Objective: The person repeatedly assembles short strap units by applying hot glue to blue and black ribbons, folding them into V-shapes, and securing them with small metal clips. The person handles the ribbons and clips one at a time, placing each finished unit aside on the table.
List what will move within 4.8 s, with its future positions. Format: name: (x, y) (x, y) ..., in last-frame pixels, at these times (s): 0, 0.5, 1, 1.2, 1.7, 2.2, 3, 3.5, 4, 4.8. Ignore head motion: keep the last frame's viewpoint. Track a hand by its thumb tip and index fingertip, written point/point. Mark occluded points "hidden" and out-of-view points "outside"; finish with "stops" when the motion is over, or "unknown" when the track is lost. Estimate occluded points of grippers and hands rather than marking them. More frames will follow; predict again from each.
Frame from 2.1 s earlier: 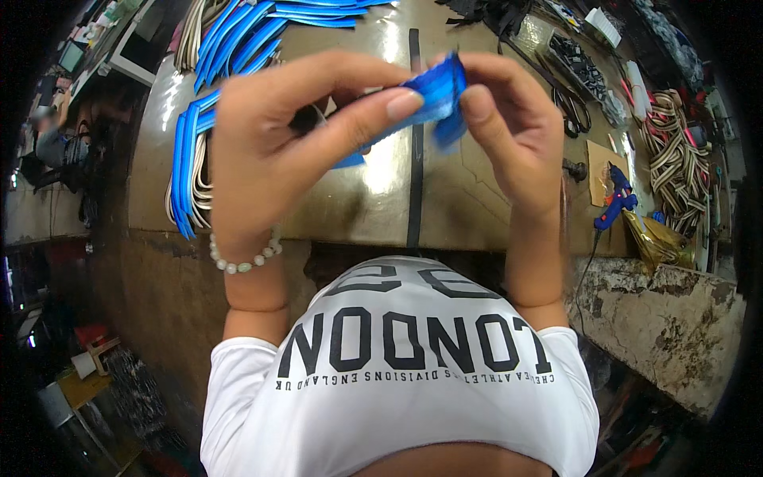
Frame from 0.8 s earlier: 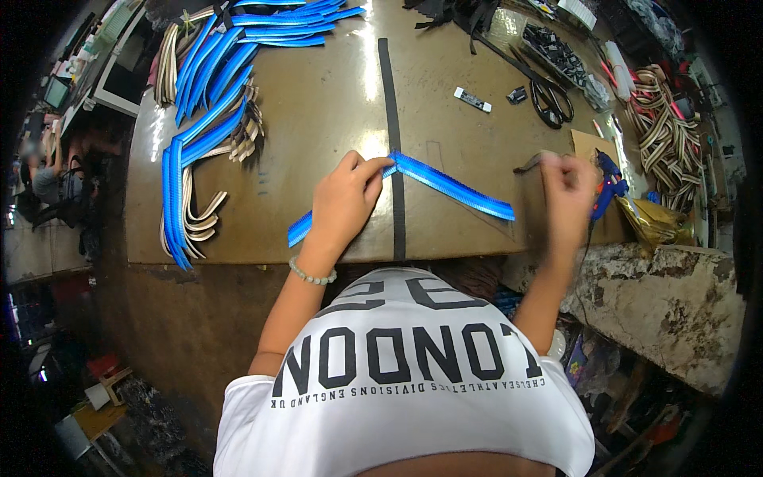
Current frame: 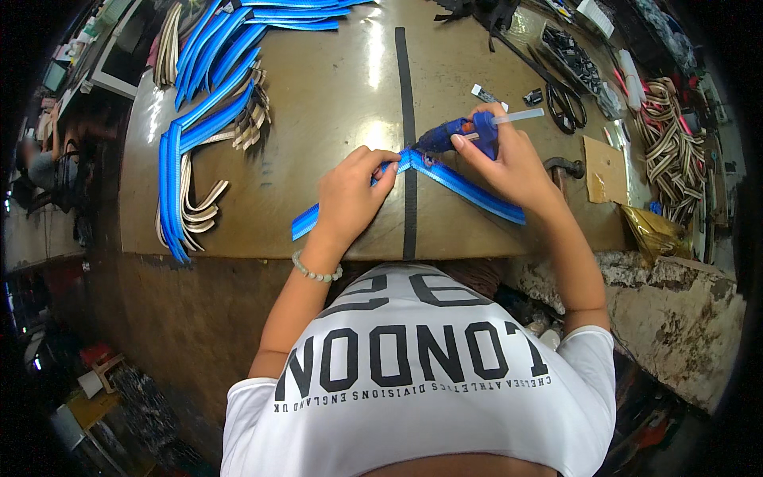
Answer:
blue hot glue gun: (463, 132) (462, 175) (618, 207) stops
small black tag: hidden hidden hidden hidden (549, 81) (408, 173) (394, 164) (404, 166) (409, 167) (412, 166)
left hand: (395, 167)/(395, 161) (394, 168)/(393, 161) (391, 170)/(388, 160) (390, 169)/(386, 158) (389, 171)/(387, 159) (405, 181)/(398, 181) (389, 164)/(380, 157) (396, 168)/(391, 156) (401, 169)/(401, 158) (406, 169)/(402, 157)
right hand: (458, 144)/(472, 119) (454, 188)/(471, 160) (606, 216)/(606, 235) (560, 122)/(563, 116) (552, 88)/(550, 77) (424, 187)/(417, 177) (443, 176)/(442, 172) (433, 212)/(429, 196) (419, 216)/(411, 194) (416, 149)/(414, 144)

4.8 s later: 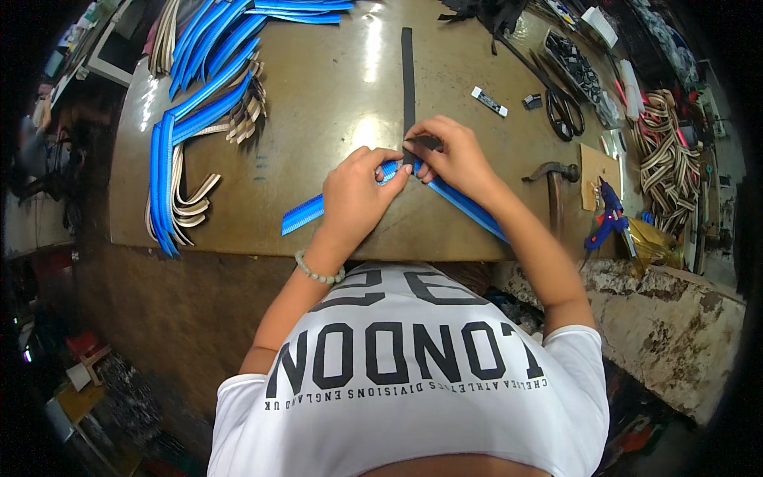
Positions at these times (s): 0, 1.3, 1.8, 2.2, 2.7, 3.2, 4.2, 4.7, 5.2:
blue V-shaped strap: (409, 167) (407, 163) (413, 162) (414, 143) (426, 175) (419, 173) (429, 174) (429, 158) (428, 158)
black ribbon strip: (410, 134) (411, 110) (414, 114) (438, 109) (428, 115) (420, 196) (442, 206) (447, 184) (447, 184)
blue hot glue gun: (612, 215) (612, 215) (612, 215) (612, 215) (612, 215) (612, 215) (612, 215) (598, 167) (489, 152)
claw hammer: (556, 203) (441, 166) (555, 182) (568, 188) stops
left hand: (402, 169)/(398, 156) (375, 173)/(374, 159) (395, 180)/(388, 167) (423, 179)/(426, 182) (414, 172)/(397, 168) (411, 168)/(404, 154) (414, 180)/(425, 168) (407, 184)/(417, 171) (406, 177)/(415, 168)
right hand: (413, 149)/(411, 144) (434, 186)/(448, 192) (551, 185)/(558, 186) (411, 136)/(408, 154) (411, 120)/(395, 129) (425, 173)/(414, 150) (511, 248)/(516, 242) (582, 185)/(589, 173) (479, 171)/(497, 141)

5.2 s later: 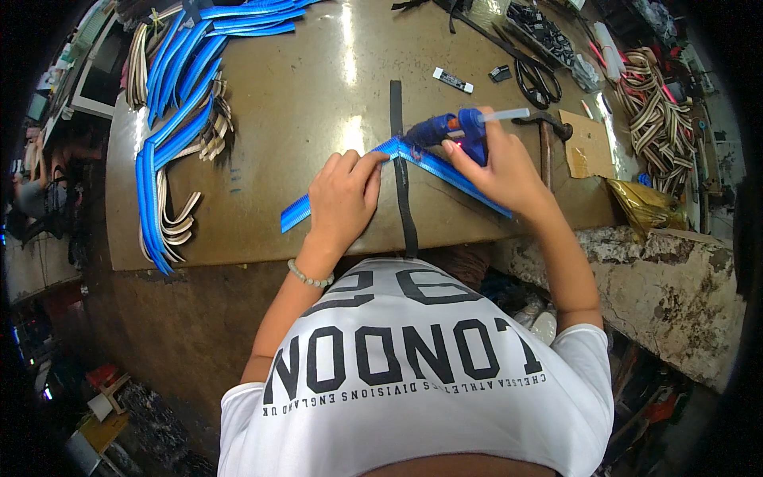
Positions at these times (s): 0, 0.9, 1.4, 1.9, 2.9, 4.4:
blue hot glue gun: (453, 130) (604, 173) stops
small white printed label: hidden (388, 192) (393, 175) (400, 180) (397, 176) (399, 148)
left hand: (377, 169)/(384, 158) (337, 128)/(394, 129) (376, 174)/(383, 164) (373, 184)/(388, 173) (390, 179)/(386, 178) (387, 157)/(373, 148)
right hand: (448, 151)/(464, 118) (429, 202)/(434, 178) (409, 168)/(388, 158) (419, 168)/(400, 181) (409, 181)/(402, 179) (402, 160)/(419, 153)

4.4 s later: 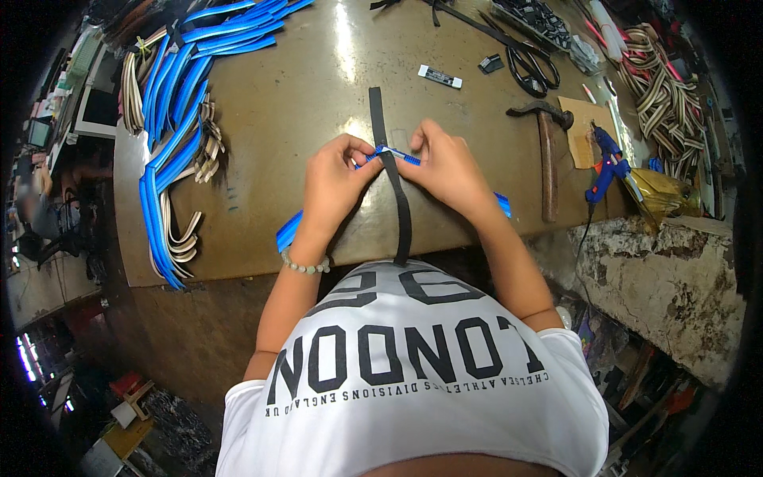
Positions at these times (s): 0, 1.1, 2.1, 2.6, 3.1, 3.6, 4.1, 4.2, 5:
blue V-shaped strap: (387, 153) (370, 182) (369, 186) (334, 150) (217, 7) (184, 15) hidden hidden hidden
black ribbon strip: (393, 176) (381, 120) (384, 117) (380, 103) outside hidden hidden hidden hidden
claw hammer: (548, 148) (503, 152) (552, 154) (555, 151) (556, 153) (549, 146) (554, 153) stops
small white printed label: (391, 151) (388, 180) (384, 187) (354, 158) hidden hidden hidden hidden hidden
black ribbon strip: hidden hidden hidden hidden hidden (365, 12) (379, 127) (373, 133) (358, 139)
left hand: (379, 163)/(365, 154) (342, 174)/(348, 138) (358, 195)/(347, 179) (324, 148)/(330, 137) outside (330, 52)/(327, 57) (343, 229)/(339, 230) (355, 254)/(347, 254) (371, 230)/(367, 188)
right hand: (393, 165)/(412, 156) (480, 162)/(490, 174) (552, 156)/(567, 165) (552, 157)/(566, 168) (551, 160)/(567, 168) (536, 142)/(558, 133) (388, 69)/(379, 76) (385, 40)/(383, 46) (554, 176)/(555, 178)

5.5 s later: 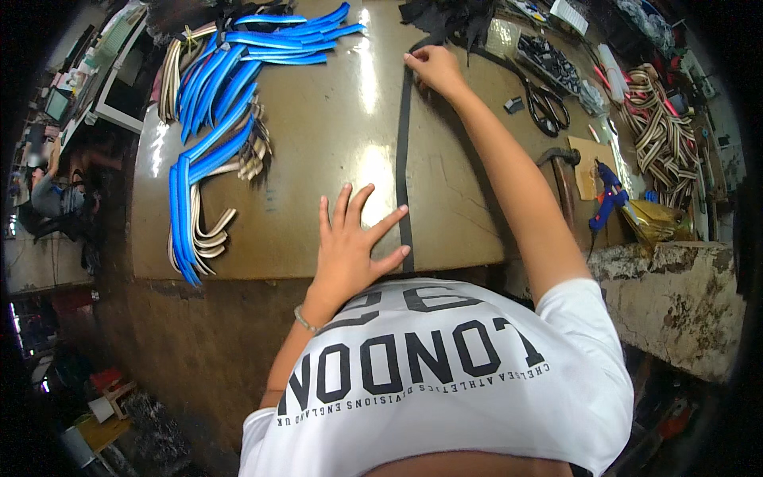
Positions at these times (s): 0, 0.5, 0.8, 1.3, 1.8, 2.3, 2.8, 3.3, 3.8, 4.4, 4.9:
blue hot glue gun: (610, 193) (610, 193) (610, 193) (612, 189) (462, 172) (446, 152) (622, 167) (609, 187) stops
blue V-shaped strap: hidden hidden hidden (182, 161) (182, 161) (182, 161) (182, 161) (176, 158) (399, 128) (396, 177) (398, 177)
left hand: (402, 250)/(404, 210) (403, 253)/(406, 213) (398, 250)/(402, 212) (398, 248)/(402, 210) (398, 251)/(403, 212) (400, 252)/(404, 213) (319, 205)/(303, 177) (177, 152)/(166, 155) (378, 147)/(378, 129) (384, 181)/(375, 176) (342, 199)/(341, 173)
right hand: (407, 60)/(416, 61) (407, 81)/(409, 69) (388, 78)/(387, 57) (600, 196)/(614, 203) (464, 186)/(480, 160) (446, 166)/(460, 141) (604, 163)/(607, 170) (572, 194)/(570, 185) (419, 145)/(423, 113) (411, 181)/(412, 172) (409, 191)/(400, 171)

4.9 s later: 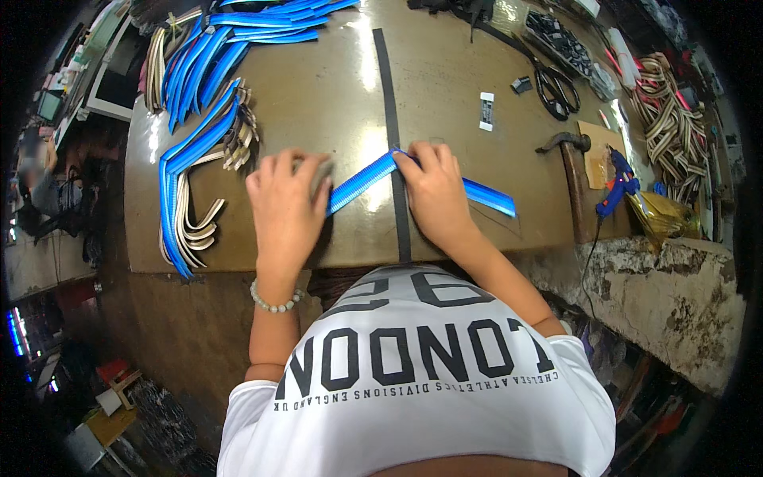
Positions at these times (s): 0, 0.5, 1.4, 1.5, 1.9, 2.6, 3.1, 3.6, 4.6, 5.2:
blue hot glue gun: (622, 180) (624, 179) (444, 147) (445, 153) (614, 148) (625, 192) stops
blue V-shaped strap: (396, 160) (395, 158) (395, 157) (395, 157) (394, 158) (394, 157) (395, 157) (398, 173) stops
small black tag: hidden hidden hidden hidden hidden (518, 86) (515, 81) (444, 167) (401, 175) (405, 179)
left hand: (335, 185)/(333, 158) (377, 180)/(384, 162) (381, 175)/(381, 159) (380, 176)/(381, 159) (377, 176)/(380, 159) (376, 176)/(378, 161) (376, 174)/(377, 159) (379, 190)/(381, 173) (386, 204)/(388, 183) (395, 186)/(385, 162)
right hand: (407, 175)/(397, 154) (617, 176)/(622, 186) (440, 159)/(461, 136) (440, 166)/(460, 142) (604, 157)/(601, 161) (518, 90)/(516, 79) (519, 87)/(521, 80) (453, 161)/(455, 145) (408, 180)/(411, 165) (401, 163)/(398, 149)

